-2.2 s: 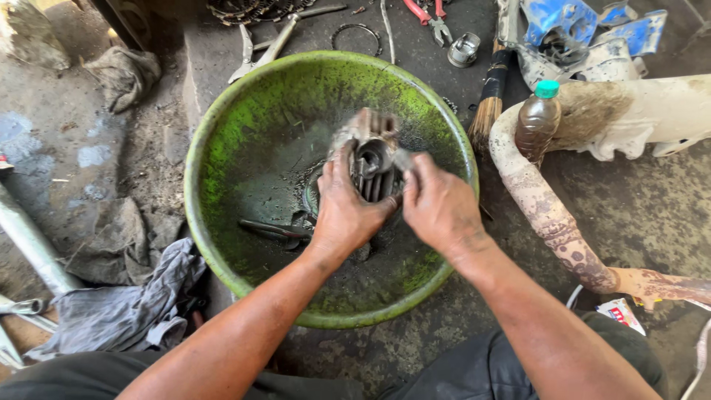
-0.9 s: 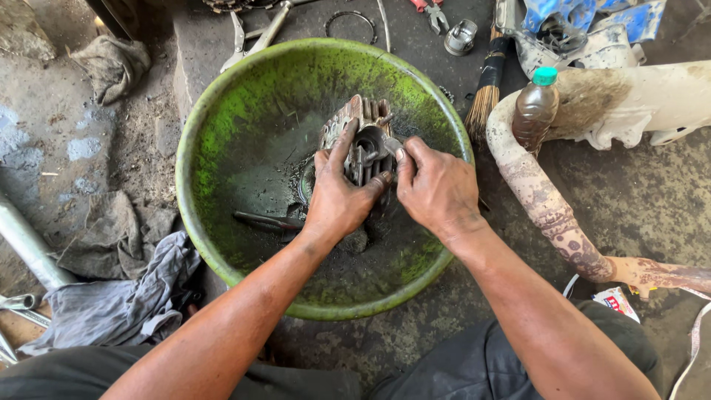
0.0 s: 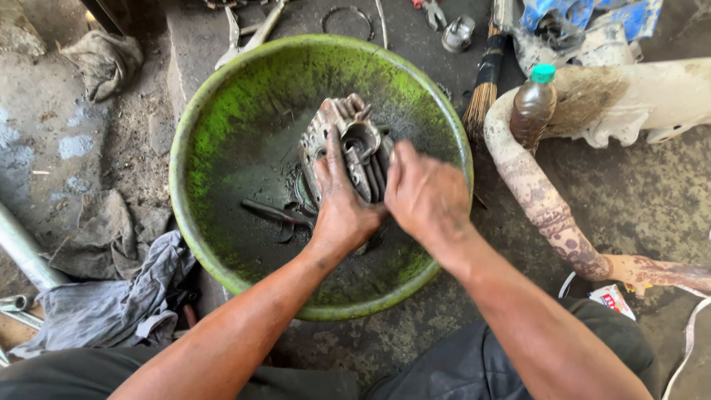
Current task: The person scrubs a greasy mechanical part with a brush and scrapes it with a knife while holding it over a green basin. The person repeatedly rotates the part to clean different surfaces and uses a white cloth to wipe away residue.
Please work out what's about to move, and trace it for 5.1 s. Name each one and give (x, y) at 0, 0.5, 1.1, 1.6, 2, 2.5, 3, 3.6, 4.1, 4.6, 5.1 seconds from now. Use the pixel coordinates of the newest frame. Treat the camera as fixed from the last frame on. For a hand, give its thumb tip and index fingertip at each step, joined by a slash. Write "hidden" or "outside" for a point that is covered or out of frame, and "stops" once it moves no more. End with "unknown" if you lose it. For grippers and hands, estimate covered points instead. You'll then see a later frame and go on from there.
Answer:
flat metal scraper blade: (384, 157) (380, 159) (399, 152) (384, 151) (396, 161) (400, 160) (393, 145) (388, 154) (386, 156) (450, 131) (455, 150)
left hand: (390, 197)/(319, 124) (367, 207)/(320, 134) (378, 203)/(319, 127) (386, 193)/(319, 126) (392, 191)/(320, 130) (376, 201)/(318, 133) (394, 202)/(321, 131) (395, 201)/(322, 121) (393, 203)/(321, 128) (402, 206)/(322, 123) (391, 211)/(324, 113)
right hand: (398, 158)/(403, 164) (384, 149)/(391, 156) (382, 152)/(390, 147) (388, 148)/(392, 158) (384, 159)/(394, 154) (390, 153)/(399, 154) (393, 154)/(400, 155) (395, 160)/(397, 156) (399, 159)/(402, 158) (448, 140)/(445, 111) (443, 153)/(442, 109)

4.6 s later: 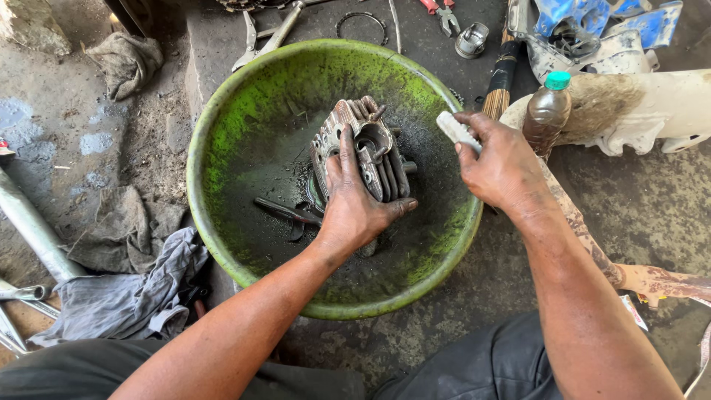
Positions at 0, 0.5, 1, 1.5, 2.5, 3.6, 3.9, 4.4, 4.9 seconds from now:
flat metal scraper blade: (462, 134) (467, 154) (453, 193) (496, 135) hidden (471, 127) (498, 93) (436, 113) (447, 111)
left hand: (412, 207)/(336, 124) (401, 212)/(338, 114) (375, 218)/(354, 109) (379, 217)/(354, 109) (404, 205)/(342, 117) (360, 216)/(351, 114) (363, 220)/(350, 116) (363, 218)/(351, 115) (367, 216)/(354, 108)
right hand: (460, 144)/(457, 115) (454, 156)/(455, 113) (458, 202)/(436, 172) (481, 154)/(470, 113) (412, 143)/(419, 151) (452, 129)/(436, 130) (466, 102)/(460, 105) (424, 122)/(418, 117) (421, 122)/(415, 119)

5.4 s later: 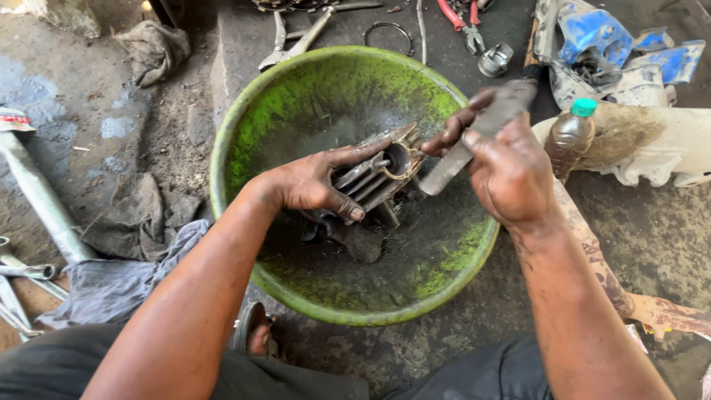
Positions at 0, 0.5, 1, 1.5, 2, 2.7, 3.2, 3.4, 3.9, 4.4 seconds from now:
finned metal cylinder head: (378, 176) (377, 178) (375, 178) (370, 185) (376, 178) (368, 187) (379, 178) (380, 180) (397, 189) (394, 186)
flat metal scraper blade: (475, 138) (397, 130) (396, 157) hidden hidden hidden (446, 208) (464, 178) (480, 156) (445, 130)
left hand: (361, 227)/(391, 143) (365, 223)/(385, 143) (359, 224)/(386, 143) (364, 223)/(379, 156) (357, 221)/(388, 146) (359, 222)/(383, 163) (354, 231)/(389, 144) (363, 236)/(371, 141) (379, 232)/(427, 155) (385, 221)/(412, 150)
right hand: (468, 121)/(473, 100) (422, 34)/(385, 84) (444, 66)/(416, 111) (361, 114)/(349, 135) (404, 70)/(386, 105) (373, 139)/(355, 146) (473, 156)/(450, 184) (500, 143)/(468, 153) (546, 87)/(497, 155) (458, 112)/(442, 145)

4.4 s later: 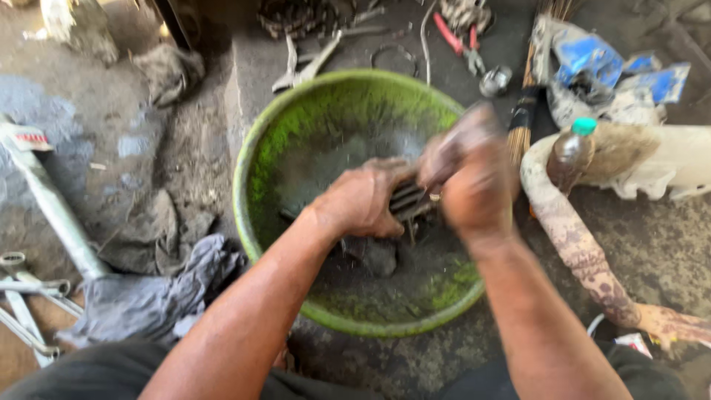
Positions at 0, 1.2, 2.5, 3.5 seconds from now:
flat metal scraper blade: (460, 144) hidden (496, 136) hidden
right hand: (473, 128)/(456, 158) (472, 117)/(450, 152) (512, 96)/(486, 151) (422, 90)/(412, 139)

